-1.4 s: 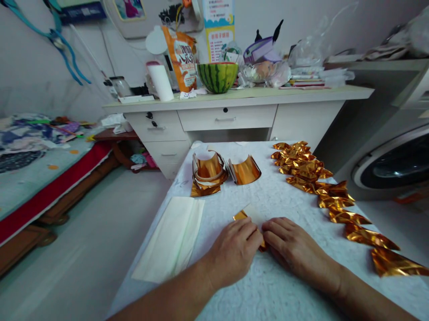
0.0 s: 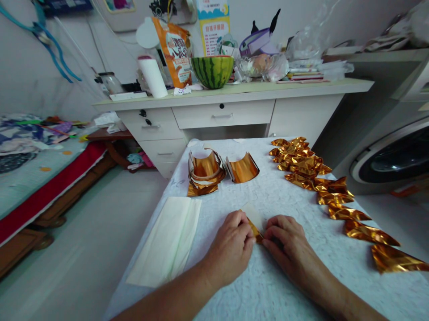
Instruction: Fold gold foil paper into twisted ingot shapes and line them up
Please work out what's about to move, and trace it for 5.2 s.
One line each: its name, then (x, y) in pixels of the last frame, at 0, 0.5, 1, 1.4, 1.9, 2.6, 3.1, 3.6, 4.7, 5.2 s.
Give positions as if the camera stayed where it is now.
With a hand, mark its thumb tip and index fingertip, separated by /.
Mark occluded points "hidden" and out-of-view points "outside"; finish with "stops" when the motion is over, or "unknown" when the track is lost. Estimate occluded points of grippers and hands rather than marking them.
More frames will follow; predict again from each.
left hand: (250, 239)/(254, 244) (250, 237)/(252, 242) (249, 237)/(251, 241) (250, 236)/(251, 239) (249, 235)/(251, 233) (246, 235)/(250, 235) (244, 236)/(248, 208) (244, 236)/(240, 193) (244, 232)/(250, 210) (243, 232)/(247, 206)
right hand: (266, 239)/(265, 246) (266, 236)/(267, 243) (266, 235)/(265, 242) (266, 235)/(266, 241) (263, 236)/(266, 238) (271, 237)/(260, 223) (274, 238)/(269, 219) (266, 240)/(264, 227) (261, 215)/(268, 204) (263, 212)/(269, 204)

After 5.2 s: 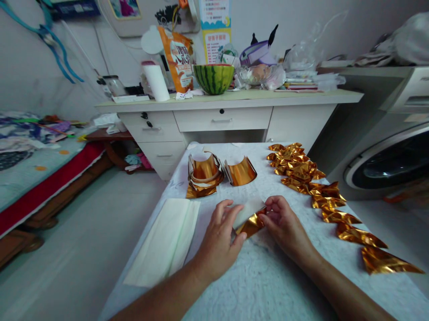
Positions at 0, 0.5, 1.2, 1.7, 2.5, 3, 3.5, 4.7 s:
gold foil paper sheet with white backing: (249, 222) (251, 222) (252, 232) (250, 231) (248, 228) stops
left hand: (240, 234)/(244, 208) (232, 237)/(249, 219) (248, 254)/(251, 254) (246, 252)/(246, 254) (243, 247)/(243, 252) (241, 246)/(241, 250) (240, 244)/(241, 249) (238, 246)/(241, 244)
right hand: (260, 215)/(265, 207) (260, 215)/(264, 212) (261, 226)/(255, 225) (268, 255)/(257, 249) (252, 241)/(254, 246) (253, 240)/(255, 245) (253, 238)/(255, 244) (250, 240)/(250, 239)

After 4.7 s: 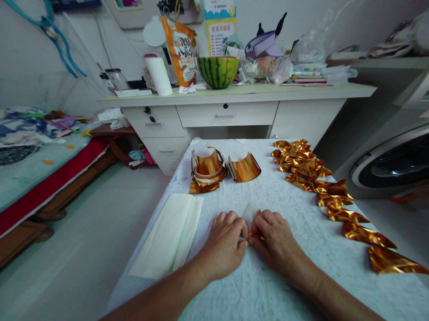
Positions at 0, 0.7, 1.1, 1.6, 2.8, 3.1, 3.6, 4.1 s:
left hand: (241, 242)/(245, 240) (240, 244)/(245, 237) (242, 242)/(247, 234) (247, 238)/(249, 215) (248, 230)/(242, 198) (252, 230)/(240, 200) (244, 227)/(246, 217) (242, 230)/(254, 231)
right hand: (253, 236)/(253, 235) (268, 237)/(250, 226) (267, 216)/(262, 211) (263, 220)/(261, 217) (257, 223)/(252, 219) (255, 225)/(259, 228) (260, 220)/(265, 219) (270, 219)/(263, 218)

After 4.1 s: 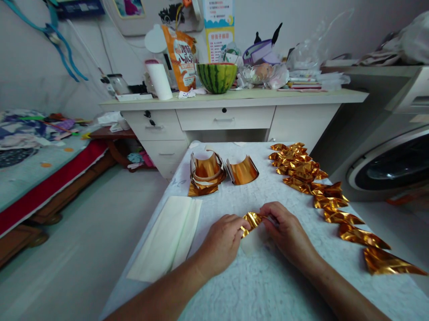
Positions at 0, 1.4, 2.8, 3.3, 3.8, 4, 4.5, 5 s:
left hand: (241, 232)/(252, 233) (236, 234)/(241, 236) (240, 241)/(244, 241) (242, 240)/(244, 241) (241, 240)/(243, 239) (242, 240)/(244, 239) (240, 240)/(244, 239) (237, 240)/(244, 241)
right hand: (268, 221)/(261, 220) (252, 244)/(249, 248) (252, 236)/(251, 241) (251, 237)/(251, 240) (251, 238)/(251, 238) (252, 236)/(251, 233) (265, 234)/(257, 221) (261, 217)/(253, 220)

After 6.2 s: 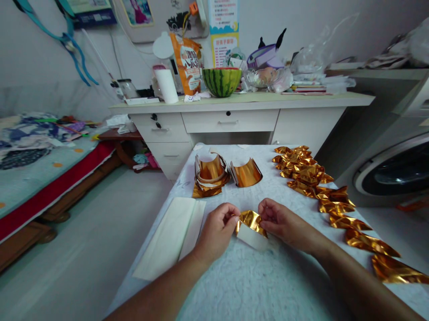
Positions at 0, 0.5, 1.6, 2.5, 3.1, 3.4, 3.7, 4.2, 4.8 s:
left hand: (237, 218)/(240, 218) (238, 214)/(243, 215) (246, 244)/(252, 240) (254, 264)/(256, 250) (256, 265)/(256, 248) (254, 253)/(257, 253) (254, 249)/(255, 251) (253, 246)/(254, 248) (252, 244)/(253, 248)
right hand: (257, 224)/(262, 218) (262, 222)/(262, 219) (271, 245)/(265, 250) (269, 251)/(259, 252) (264, 253)/(254, 253) (263, 248)/(256, 251) (273, 239)/(268, 246) (273, 243)/(266, 245) (266, 244)/(264, 245)

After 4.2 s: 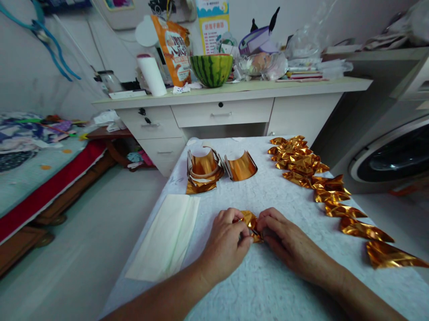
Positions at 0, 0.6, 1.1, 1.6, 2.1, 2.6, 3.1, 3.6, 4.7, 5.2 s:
left hand: (248, 240)/(249, 242) (247, 238)/(248, 242) (244, 238)/(248, 241) (245, 237)/(248, 239) (242, 241)/(247, 238) (242, 240)/(247, 238) (241, 239)/(247, 238) (238, 242)/(247, 238) (226, 231)/(238, 220) (236, 226)/(240, 228)
right hand: (268, 236)/(261, 238) (261, 237)/(259, 239) (260, 237)/(258, 239) (257, 238)/(255, 240) (258, 236)/(255, 239) (254, 235)/(253, 236) (265, 237)/(253, 233) (268, 242)/(255, 237) (260, 237)/(257, 238) (268, 233)/(260, 234)

